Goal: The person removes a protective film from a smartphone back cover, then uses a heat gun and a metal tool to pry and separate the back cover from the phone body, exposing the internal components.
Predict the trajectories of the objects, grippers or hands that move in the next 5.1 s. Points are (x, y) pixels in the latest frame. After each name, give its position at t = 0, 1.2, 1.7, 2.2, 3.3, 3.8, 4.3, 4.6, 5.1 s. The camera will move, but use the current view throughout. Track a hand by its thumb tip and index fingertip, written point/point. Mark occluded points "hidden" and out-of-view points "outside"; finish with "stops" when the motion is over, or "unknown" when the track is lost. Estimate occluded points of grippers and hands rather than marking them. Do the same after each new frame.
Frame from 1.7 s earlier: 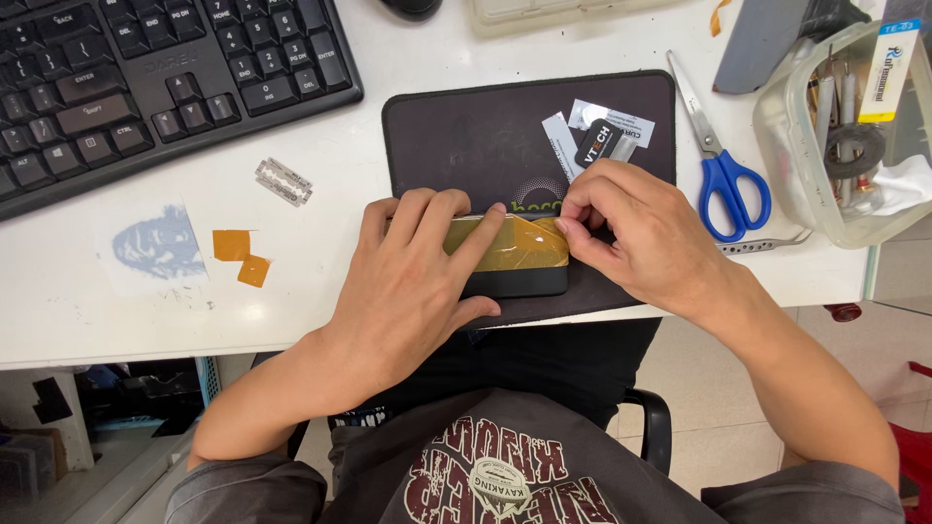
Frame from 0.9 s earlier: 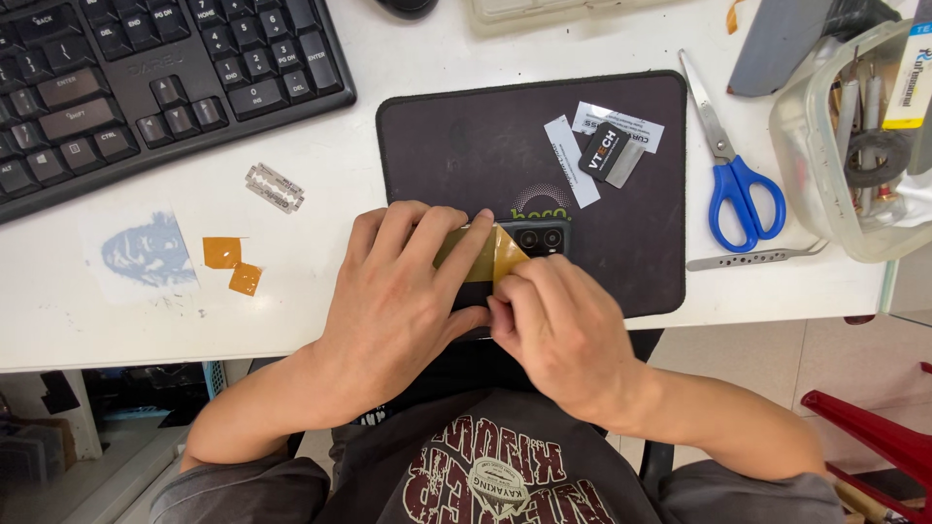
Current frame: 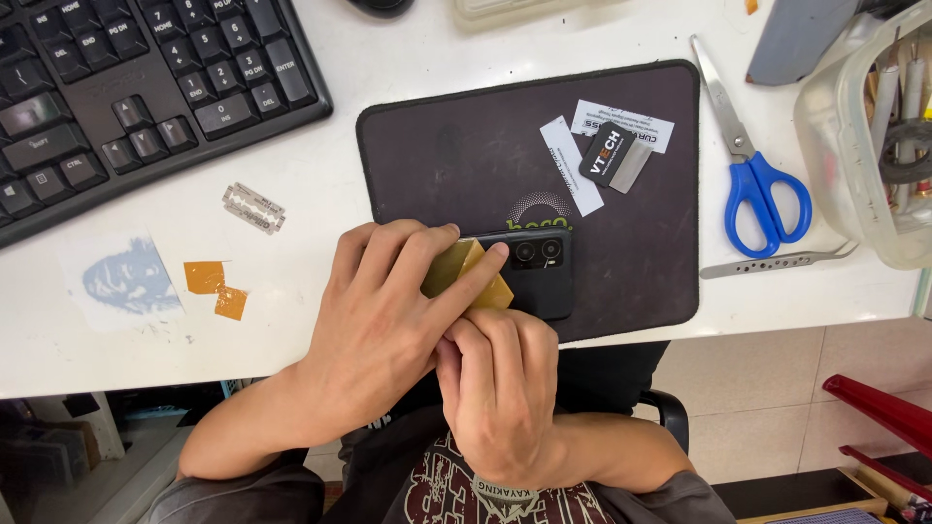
black smartphone: (473, 279) (473, 279) (476, 280) (471, 289) (469, 301) (475, 296) (489, 299) (491, 294) (496, 289)
amber protective film: (467, 272) (469, 276) (475, 285) (482, 285) (481, 286) (470, 293) (469, 302) (461, 306) (461, 320)
left hand: (458, 309)/(497, 247) (475, 333)/(501, 237) (479, 341)/(500, 233) (476, 340)/(480, 230) (474, 347)/(486, 245) (474, 333)/(483, 248) (465, 321)/(495, 247) (464, 315)/(489, 242) (464, 320)/(490, 255)
right hand: (443, 330)/(455, 314) (460, 333)/(478, 328) (489, 339)/(504, 293) (501, 323)/(508, 290) (533, 286)/(518, 262) (482, 318)/(474, 308) (457, 345)/(457, 328) (442, 357)/(438, 352) (455, 375)/(466, 365)

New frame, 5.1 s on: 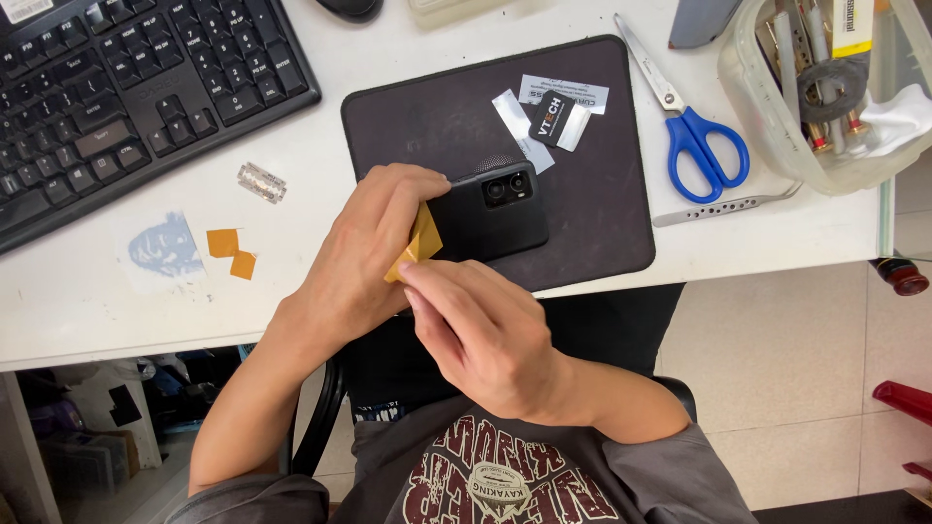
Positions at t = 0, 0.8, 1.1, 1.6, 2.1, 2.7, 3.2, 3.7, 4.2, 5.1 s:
black smartphone: (457, 223) (454, 229) (452, 227) (450, 223) (463, 219) (479, 223) (490, 219) (518, 220) (525, 218) (546, 275)
amber protective film: (419, 240) (453, 234) (458, 228) (457, 230) (467, 233) (470, 246) (481, 243) (502, 239) (496, 231) (541, 301)
VTECH metal pry tool: (559, 121) (559, 121) (559, 121) (559, 121) (552, 118) (569, 130) (654, 138) (629, 201) (660, 244) (627, 328)
left hand: (437, 260)/(442, 184) (446, 282)/(454, 183) (449, 277)/(455, 165) (462, 285)/(489, 190) (473, 262)/(458, 201) (490, 303)/(484, 165) (491, 282)/(469, 180) (507, 266)/(501, 178) (544, 245)/(531, 155) (576, 289)/(558, 242)
right hand: (413, 285)/(410, 258) (748, 127)/(742, 79) (720, 186)/(717, 169) (595, 116)/(574, 84) (540, 82)/(554, 49) (558, 143)/(551, 105) (639, 139)/(665, 111) (624, 200)/(652, 170) (652, 236)/(696, 224) (626, 340)/(670, 312)

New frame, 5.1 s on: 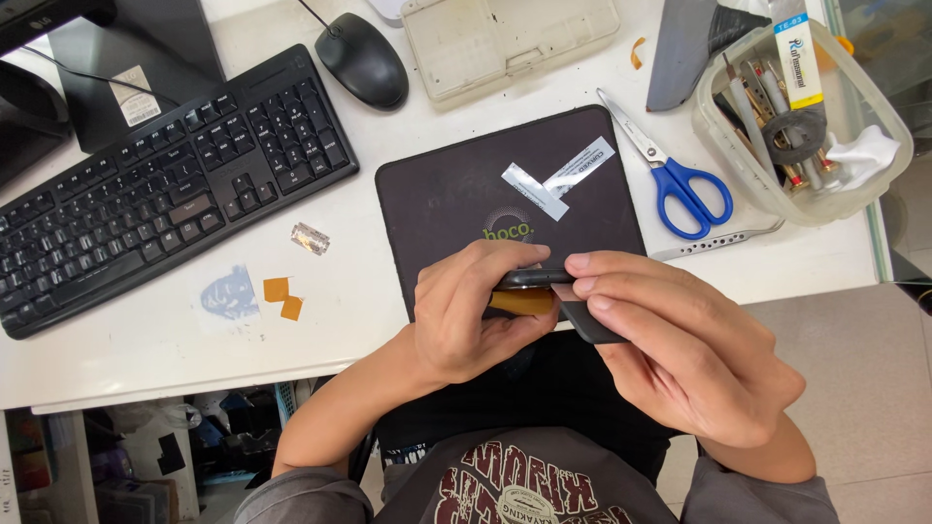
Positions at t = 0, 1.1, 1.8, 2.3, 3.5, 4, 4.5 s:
black smartphone: (524, 279) (529, 283) (537, 264) (535, 271) (491, 274) (481, 276) (480, 274)
amber protective film: (521, 301) (534, 304) (568, 290) (564, 295) (558, 287) stops
VTECH metal pry tool: (588, 316) (597, 309) (648, 280) (642, 299) (601, 276) stops
left hand: (555, 296)/(527, 248) (566, 298)/(549, 231) (533, 283)/(538, 220) (524, 283)/(539, 221) (497, 280)/(530, 243) (499, 277)/(529, 246) (504, 276)/(529, 245)
right hand: (580, 318)/(604, 287) (584, 300)/(611, 275) (631, 268)/(665, 265) (622, 289)/(650, 289) (604, 276)/(607, 258) (599, 282)/(600, 252) (594, 274)/(599, 255)

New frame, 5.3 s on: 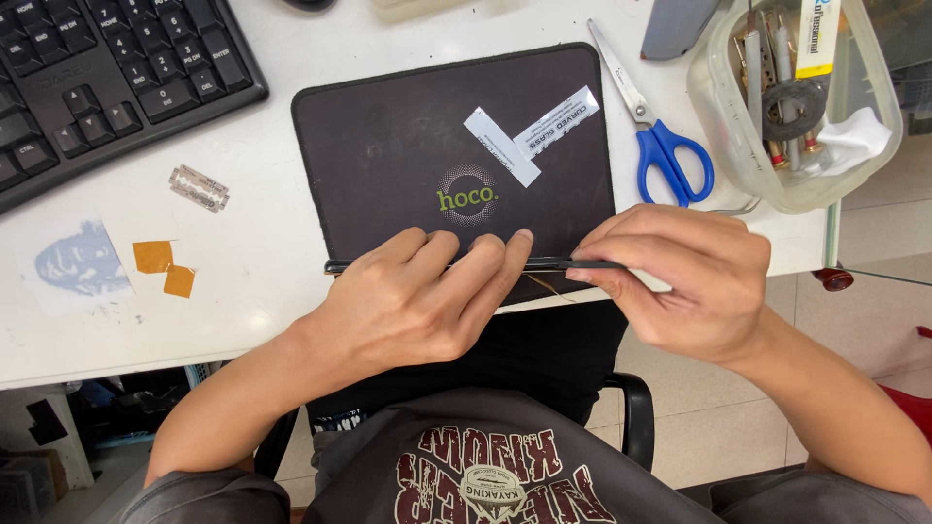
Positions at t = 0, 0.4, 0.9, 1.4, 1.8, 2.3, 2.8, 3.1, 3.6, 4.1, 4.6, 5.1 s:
black smartphone: (451, 266) (454, 266) (450, 270) (425, 249) (422, 245) stops
amber protective film: (542, 284) (548, 285) (543, 307) (501, 270) (497, 263) (498, 267) (500, 263) stops
VTECH metal pry tool: (594, 265) (607, 254) (587, 270) (547, 219) (540, 211) (536, 215) (536, 217) (542, 217) (539, 218) (542, 218) (538, 218) (531, 210)
white CURVED GLASS plastic strip: (556, 122) (556, 122) (556, 122) (543, 131) (554, 127) (598, 120) (552, 247) (556, 244) (554, 245) (555, 245) (549, 242) (545, 244)
left hand: (478, 266)/(515, 230) (478, 263)/(522, 230) (463, 277)/(555, 276) (421, 253)/(521, 233) (431, 245)/(519, 222) (431, 248)/(515, 222) (442, 243)/(519, 216) (442, 245)/(518, 219) (439, 246)/(518, 217) (440, 245)/(520, 219) (437, 248)/(516, 219) (436, 246)/(514, 214)
right hand: (574, 263)/(585, 247) (588, 274)/(579, 238) (621, 250)/(583, 202) (561, 148)/(560, 115) (563, 156)/(574, 123) (596, 135)/(609, 104) (573, 237)/(588, 228) (560, 237)/(585, 232) (562, 236)/(583, 227) (560, 239)/(584, 234) (557, 237)/(578, 232) (552, 243)/(565, 239)

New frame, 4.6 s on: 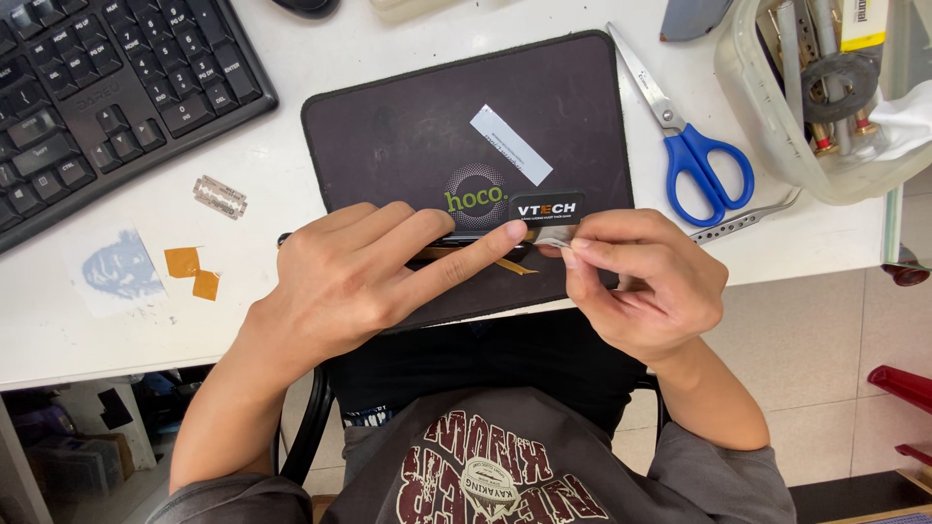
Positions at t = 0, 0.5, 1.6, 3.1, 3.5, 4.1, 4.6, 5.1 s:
black smartphone: (428, 243) (427, 242) (407, 243) (388, 246) stops
amber protective film: (508, 265) (506, 259) (474, 260) (452, 268) stops
VTECH metal pry tool: (548, 217) (540, 208) (553, 70) (566, 141) stops
white CURVED GLASS plastic strip: (556, 243) (553, 245) (565, 238) (494, 253) (498, 255) (501, 247) (540, 265) (531, 265)
left hand: (440, 248)/(519, 221) (439, 246)/(516, 214) (449, 271)/(436, 234) (409, 257)/(414, 220) (395, 256)/(415, 219) stops
right hand: (567, 237)/(587, 233) (561, 244)/(574, 240) (535, 154)/(533, 98) (522, 265)/(543, 262) (545, 257)/(581, 258) (533, 260)/(541, 253) (535, 260)/(534, 256) (528, 258)/(535, 257)

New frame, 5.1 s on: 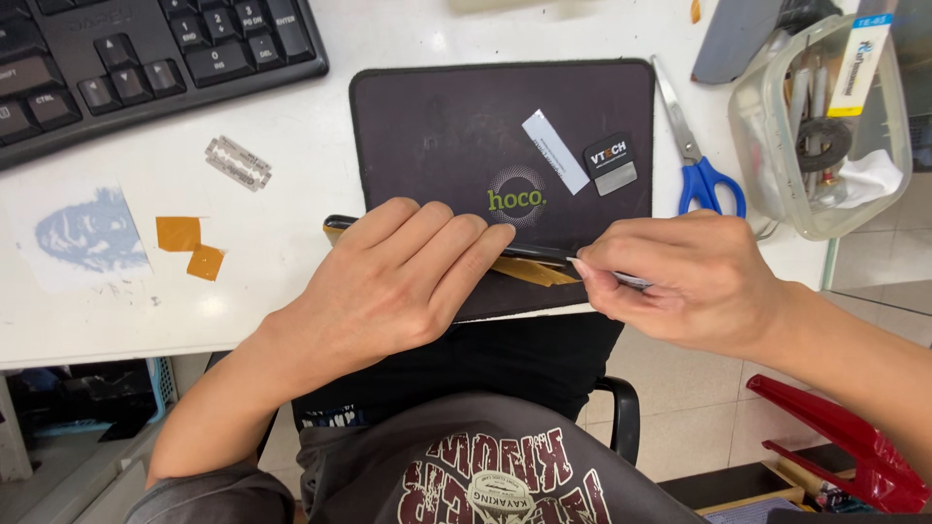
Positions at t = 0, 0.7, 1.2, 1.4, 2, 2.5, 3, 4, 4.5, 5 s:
white CURVED GLASS plastic strip: (617, 275) (575, 265) (566, 269) (561, 267) (539, 262) hidden hidden hidden hidden hidden
right hand: (587, 269)/(596, 268) (589, 281)/(594, 271) (582, 282)/(582, 268) (582, 278)/(583, 267) (579, 269)/(581, 259) (612, 284)/(599, 260) (591, 279)/(604, 272) (600, 263)/(591, 258) (600, 276)/(604, 273) (587, 265)/(584, 259)

